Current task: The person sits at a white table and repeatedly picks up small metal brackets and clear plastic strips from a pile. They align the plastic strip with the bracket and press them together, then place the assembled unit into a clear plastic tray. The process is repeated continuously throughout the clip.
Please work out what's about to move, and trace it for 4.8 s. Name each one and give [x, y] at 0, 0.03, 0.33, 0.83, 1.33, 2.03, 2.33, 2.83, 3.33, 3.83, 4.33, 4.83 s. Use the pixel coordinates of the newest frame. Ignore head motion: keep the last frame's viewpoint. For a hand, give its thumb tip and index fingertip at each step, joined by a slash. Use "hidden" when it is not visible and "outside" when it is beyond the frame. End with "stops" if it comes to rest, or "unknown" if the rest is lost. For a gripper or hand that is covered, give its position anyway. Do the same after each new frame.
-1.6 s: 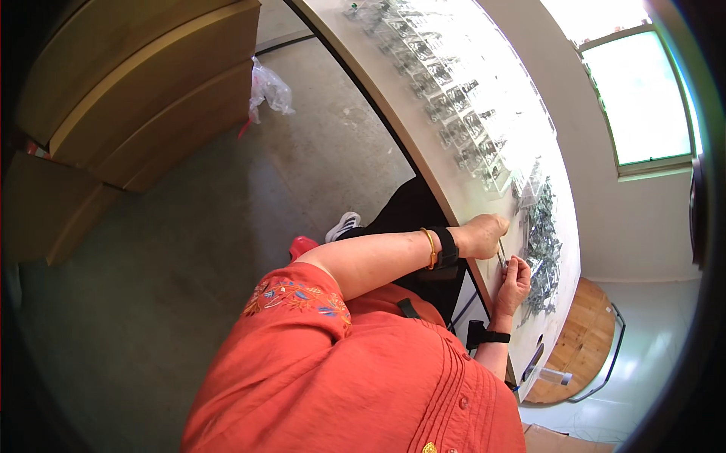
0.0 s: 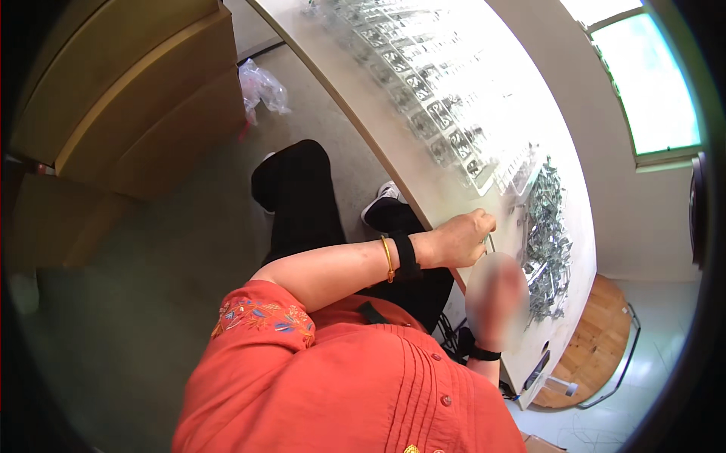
metal bracket with two thin rails: [490, 242] [490, 243] [497, 263] [511, 267] [517, 273] [518, 271] [518, 271] [528, 263] [529, 264] [529, 266] [529, 265] [517, 254]
left hand: [479, 247]/[489, 231] [479, 248]/[490, 232] [485, 257]/[490, 242] [419, 261]/[421, 263] [383, 225]/[374, 223] [369, 189]/[367, 188] [362, 172]/[364, 170] [364, 160]/[359, 160] [361, 158]/[357, 159] [364, 155]/[363, 157] [361, 157]/[359, 159] [338, 168]/[336, 167]
right hand: [504, 266]/[503, 263] [505, 267]/[504, 265] [508, 275]/[508, 271] [520, 278]/[517, 279] [526, 280]/[521, 283] [527, 281]/[520, 286] [526, 278]/[521, 284] [532, 275]/[526, 278] [535, 275]/[528, 281] [536, 275]/[530, 281] [534, 277]/[527, 281] [522, 270]/[516, 278]

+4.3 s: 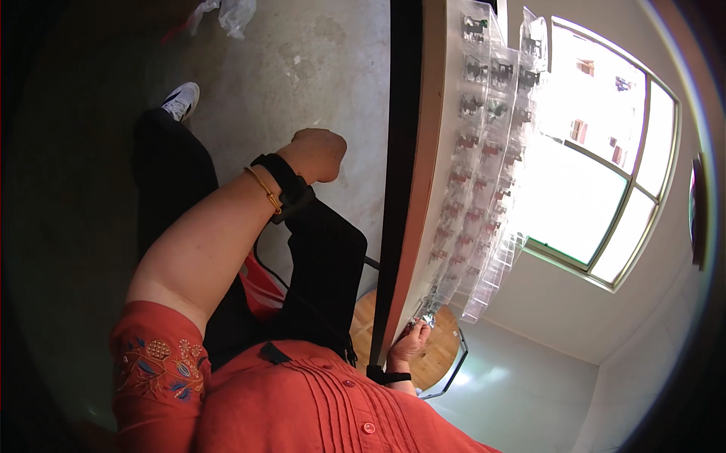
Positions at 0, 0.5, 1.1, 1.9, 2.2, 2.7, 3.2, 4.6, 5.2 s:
metal bracket with two thin rails: [421, 310] [415, 299] [406, 288] [401, 293] [406, 298] [404, 303] stops
left hand: [324, 167]/[317, 165] [288, 165]/[282, 157] [408, 328]/[408, 324] [382, 312]/[393, 309] [393, 314]/[411, 304] [395, 313]/[422, 289] [392, 317]/[409, 301] [393, 312]/[411, 299] [396, 305]/[413, 295]
right hand: [423, 321]/[416, 322] [416, 314]/[408, 317] [407, 305]/[401, 307] [393, 315]/[397, 314] [399, 315]/[403, 313] [400, 318]/[404, 315] [402, 316]/[405, 316] [398, 318]/[401, 318] [402, 319]/[402, 321]

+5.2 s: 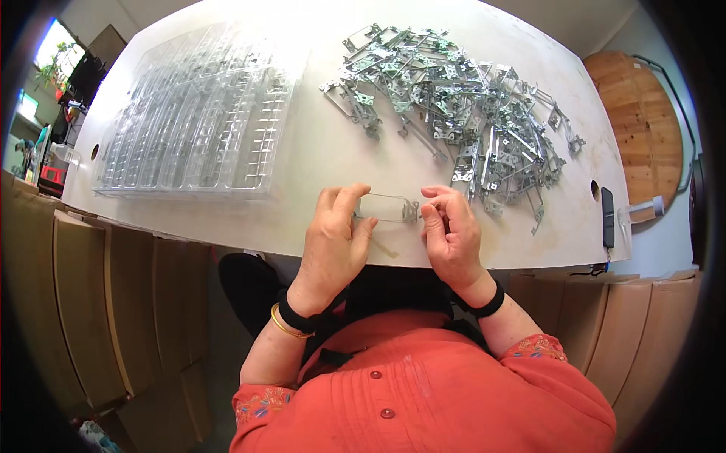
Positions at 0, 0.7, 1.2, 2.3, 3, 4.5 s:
metal bracket with two thin rails: [386, 207] [378, 193] [376, 184] [399, 222] [400, 227] [392, 219]
left hand: [366, 220]/[365, 188] [367, 193]/[368, 170] [375, 199]/[364, 172] [382, 245]/[392, 214] [383, 246]/[394, 214] [375, 240]/[384, 211]
right hand: [424, 207]/[430, 208] [407, 223]/[407, 215] [410, 216]/[406, 206] [415, 206]/[419, 202] [413, 209]/[415, 203] [412, 214]/[415, 209]

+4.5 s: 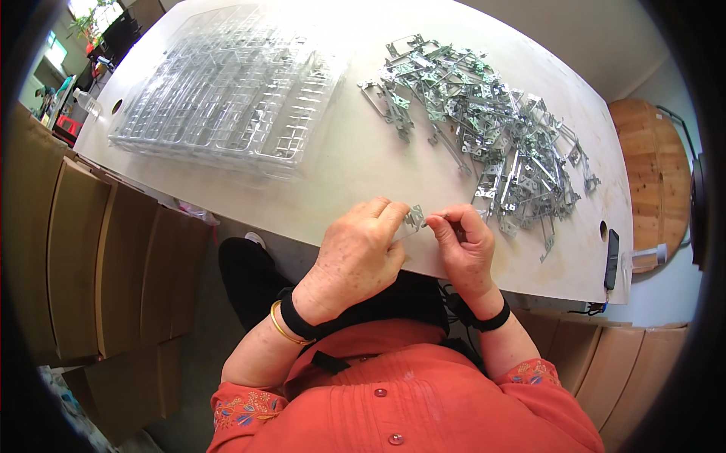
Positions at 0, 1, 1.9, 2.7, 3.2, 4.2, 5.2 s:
metal bracket with two thin rails: [410, 223] [410, 221] [404, 203] [379, 205] [380, 205] [255, 209] [124, 95]
left hand: [390, 240]/[405, 212] [392, 238]/[402, 211] [412, 210]/[400, 178] [378, 219]/[363, 194] [363, 214]/[357, 196] [281, 205]/[282, 187] [128, 113]/[130, 113]
right hand: [429, 222]/[434, 218] [435, 218]/[438, 216] [464, 231]/[463, 228] [449, 237]/[448, 237] [449, 245]/[449, 247] [451, 240]/[451, 241] [422, 227]/[428, 228]

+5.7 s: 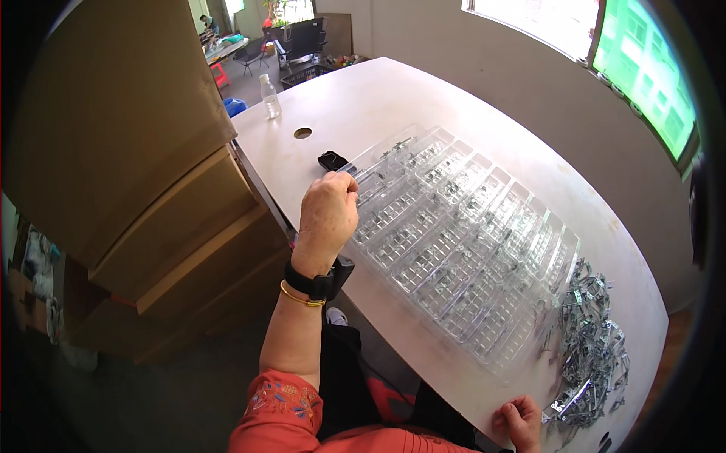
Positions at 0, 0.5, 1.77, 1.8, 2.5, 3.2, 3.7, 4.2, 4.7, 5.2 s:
metal bracket with two thin rails: [368, 181] [368, 188] [359, 216] [359, 216] hidden hidden hidden hidden hidden hidden
left hand: [351, 192]/[351, 189] [353, 198]/[354, 193] [392, 316]/[400, 311] [401, 327]/[410, 323] [501, 416]/[511, 414] [503, 395]/[506, 393] [501, 394]/[502, 393] [511, 418]/[520, 392] [533, 412]/[545, 390] [531, 406]/[539, 393]
right hand: [505, 404]/[502, 408] [506, 403]/[503, 407] [501, 413]/[500, 412] [501, 414]/[500, 412] outside/[531, 452] [546, 449]/[549, 452] [542, 447]/[544, 450] [532, 449]/[536, 452] [533, 446]/[535, 449] [541, 441]/[542, 445]

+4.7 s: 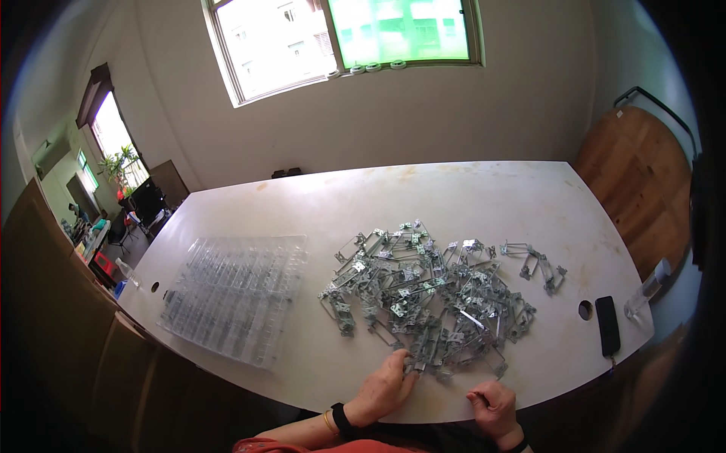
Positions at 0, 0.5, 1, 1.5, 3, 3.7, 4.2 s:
metal bracket with two thin rails: [415, 358] [419, 353] [397, 344] [405, 355] [411, 358] [408, 364] [378, 365]
left hand: [416, 374]/[406, 351] [415, 370]/[410, 356] [395, 362]/[390, 358] [404, 379]/[398, 372] [414, 382]/[408, 374] [398, 390]/[397, 382] [363, 373]/[371, 374]
right hand: [469, 395]/[474, 396] [476, 385]/[483, 387] [490, 372]/[494, 377] [496, 373]/[500, 377] [418, 397]/[423, 392] [431, 388]/[437, 385] [413, 397]/[417, 393]

